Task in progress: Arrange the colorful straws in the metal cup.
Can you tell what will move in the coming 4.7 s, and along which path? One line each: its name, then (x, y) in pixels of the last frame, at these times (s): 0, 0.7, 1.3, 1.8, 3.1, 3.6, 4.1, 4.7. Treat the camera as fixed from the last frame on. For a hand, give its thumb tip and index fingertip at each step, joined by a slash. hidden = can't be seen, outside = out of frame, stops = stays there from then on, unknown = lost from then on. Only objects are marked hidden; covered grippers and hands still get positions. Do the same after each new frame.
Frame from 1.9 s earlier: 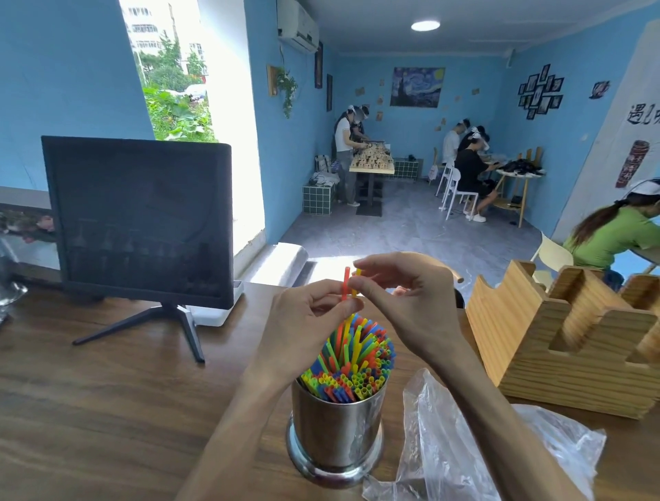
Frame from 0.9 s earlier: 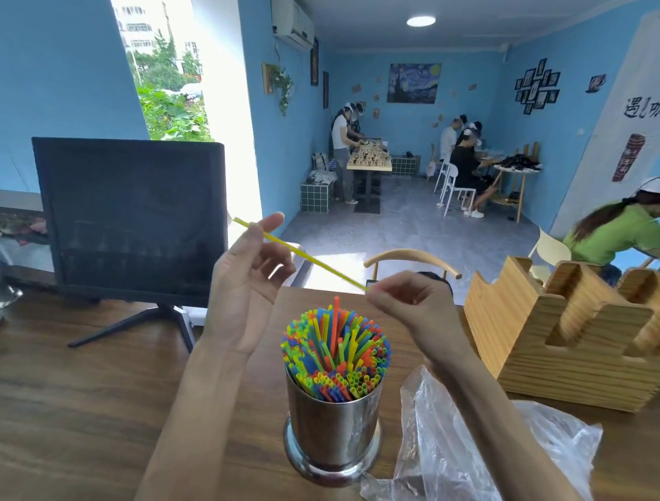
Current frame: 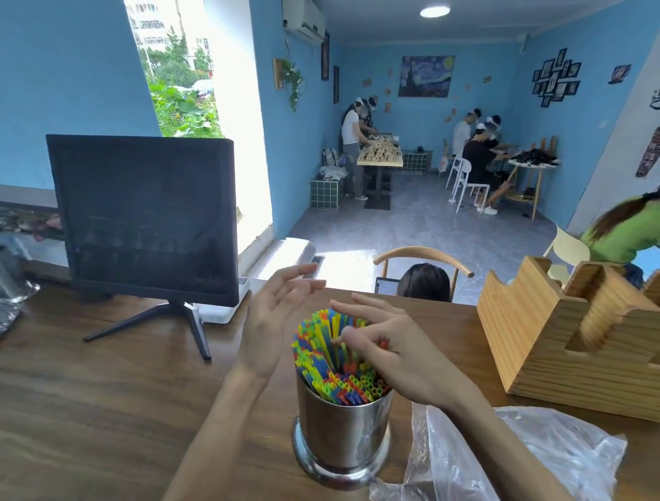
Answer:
bunch of colorful straws: (336, 362) (350, 363) stops
yellow straw: hidden (338, 297) (315, 265) (316, 306) hidden hidden hidden hidden
blue straw: hidden (336, 315) (336, 315) (336, 315) (385, 335) (382, 292) (305, 291) hidden
left hand: (306, 280)/(318, 268) (325, 293)/(335, 284) (272, 256)/(272, 256) (323, 279)/(315, 252) (328, 321)/(336, 317) (364, 305)/(370, 315) (268, 253)/(289, 259) (356, 338)/(361, 330)
right hand: (343, 332)/(330, 351) (340, 258)/(342, 270) (401, 258)/(387, 257) (381, 319)/(373, 309) (391, 310)/(397, 301) (446, 249)/(453, 242) (394, 297)/(388, 297) (388, 285)/(382, 291)

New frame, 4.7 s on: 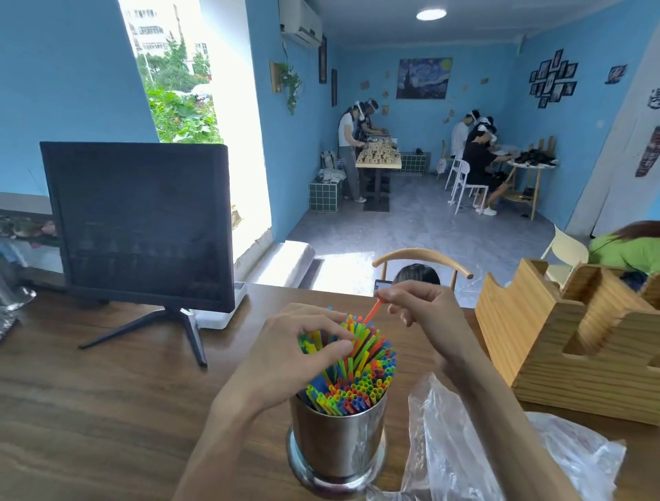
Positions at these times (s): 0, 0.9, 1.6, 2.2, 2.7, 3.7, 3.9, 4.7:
red straw: (369, 316) (345, 307) hidden hidden hidden hidden hidden hidden
red and blue straw pair: hidden hidden (359, 324) (389, 255) (294, 275) hidden hidden hidden
left hand: (350, 344)/(355, 336) (350, 317)/(353, 257) (346, 325)/(345, 340) (341, 293)/(356, 307) (264, 233)/(281, 228) (342, 336)/(350, 330) (333, 339)/(346, 331) (320, 334)/(340, 326)
right hand: (382, 291)/(377, 296) (359, 315)/(357, 329) (363, 306)/(361, 309) (436, 203)/(432, 196) (353, 330)/(350, 329) (388, 335)/(382, 343) (388, 333)/(382, 349) (372, 315)/(369, 327)

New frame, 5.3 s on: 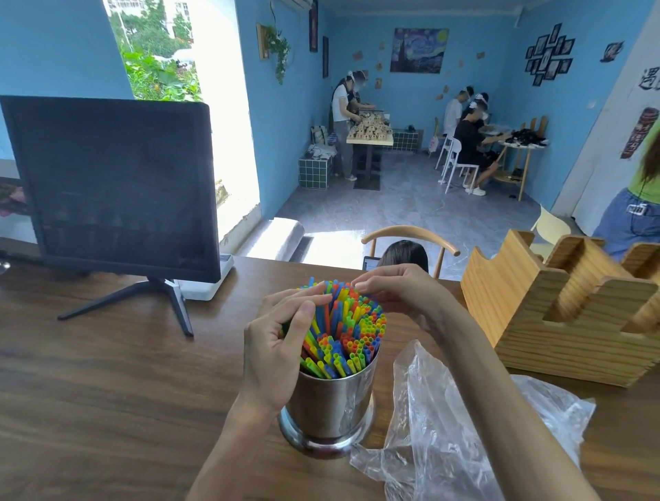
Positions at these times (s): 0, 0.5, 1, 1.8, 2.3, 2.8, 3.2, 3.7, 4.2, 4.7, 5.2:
bunch of colorful straws: (339, 332) (334, 332) (331, 331) (331, 331) (331, 331) (331, 319) (324, 318) (322, 317) (327, 316) stops
red straw: hidden (362, 287) (389, 233) (281, 278) hidden hidden hidden hidden hidden hidden hidden
left hand: (308, 297)/(328, 291) (307, 307)/(319, 288) (335, 269)/(347, 258) (266, 237)/(239, 213) (327, 308)/(325, 267) (354, 375)/(305, 263) (331, 343)/(290, 262) (332, 347)/(302, 273) (332, 338)/(326, 310) (332, 334)/(330, 318) (328, 332)/(328, 306)
right hand: (356, 287)/(351, 288) (379, 258)/(375, 249) (469, 187)/(478, 174) (377, 279)/(361, 277) (356, 316)/(350, 263) (350, 367)/(347, 255) (333, 338)/(329, 278) (339, 320)/(335, 290) stops

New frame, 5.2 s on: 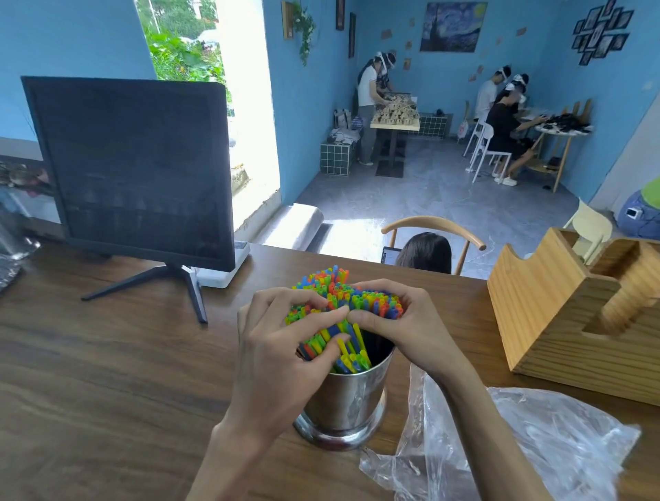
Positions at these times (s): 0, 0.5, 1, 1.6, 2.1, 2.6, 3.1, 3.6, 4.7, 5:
yellow straw: hidden hidden hidden hidden (354, 327) (381, 267) (360, 307) hidden hidden hidden
green straw: hidden hidden hidden hidden hidden (339, 326) (339, 326) (339, 326) (336, 187) (317, 195)
left hand: (342, 335)/(343, 307) (346, 345)/(352, 320) (349, 334)/(350, 320) (358, 336)/(355, 308) (340, 290)/(333, 273) (270, 268)/(264, 262) (275, 281)/(284, 277) (291, 301)/(290, 296) (310, 87)/(321, 53) (249, 142)/(244, 100)
right hand: (354, 316)/(351, 289) (359, 313)/(353, 288) (360, 310)/(352, 286) (367, 294)/(352, 288) (373, 287)/(353, 265) (434, 266)/(410, 257) (368, 292)/(368, 271) (364, 300)/(368, 304) (360, 282)/(352, 245) (366, 277)/(362, 251)

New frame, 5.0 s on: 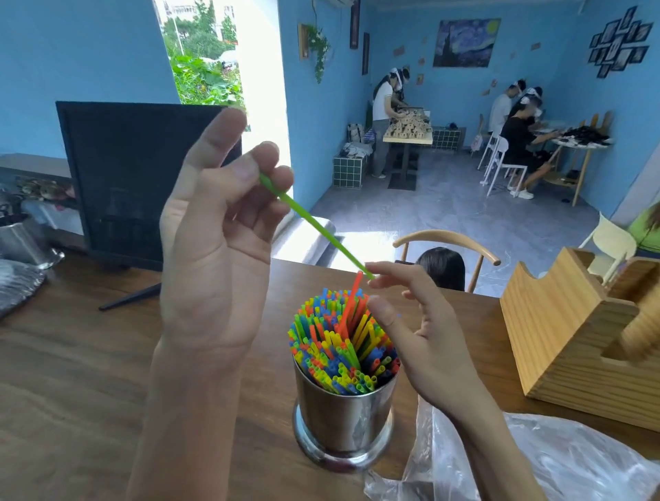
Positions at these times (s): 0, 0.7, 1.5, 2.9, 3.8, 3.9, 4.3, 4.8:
green straw: (317, 226) (385, 262) hidden hidden hidden hidden hidden hidden
red straw: (351, 302) (351, 302) (325, 306) hidden hidden hidden hidden hidden
left hand: (256, 171)/(252, 134) (274, 252)/(261, 206) (310, 298)/(324, 291) (296, 291)/(310, 275) (323, 296)/(331, 292) (328, 284)/(334, 274) (367, 287)/(371, 296) (371, 281)/(367, 281)
right hand: (371, 298)/(367, 271) (473, 267)/(448, 265) (322, 336)/(314, 271) (388, 289)/(372, 281) (384, 303)/(368, 300) (383, 303)/(368, 300) (383, 304)/(374, 298) (381, 302)/(374, 296)

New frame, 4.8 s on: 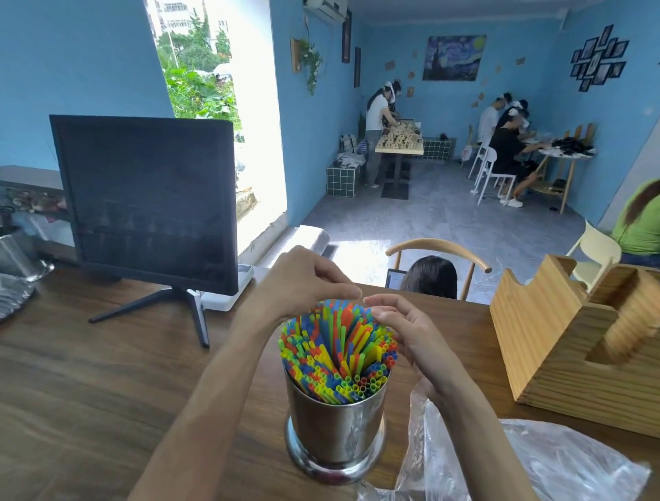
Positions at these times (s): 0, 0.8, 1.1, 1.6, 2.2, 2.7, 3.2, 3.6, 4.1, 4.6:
bunch of colorful straws: (338, 352) (338, 352) (338, 352) (345, 371) (350, 358) (347, 352) (339, 351) (341, 352) (340, 347) (342, 345)
pair of blue straws: hidden (386, 290) (416, 296) hidden hidden hidden hidden hidden hidden hidden
left hand: (361, 289)/(356, 289) (321, 295)/(318, 284) (334, 331)/(334, 323) (361, 315)/(379, 297) (337, 316)/(359, 299) (332, 310)/(345, 288) (292, 314)/(294, 305) (315, 393)/(325, 355) (328, 368)/(332, 359) (330, 351)/(330, 341)
right hand: (371, 310)/(364, 305) (421, 289)/(394, 265) (409, 282)/(402, 272) (338, 348)/(337, 336) (381, 313)/(370, 307) (377, 334)/(369, 310) (385, 304)/(380, 286) (358, 356)/(353, 322) (335, 410)/(339, 371) (344, 369)/(340, 345)

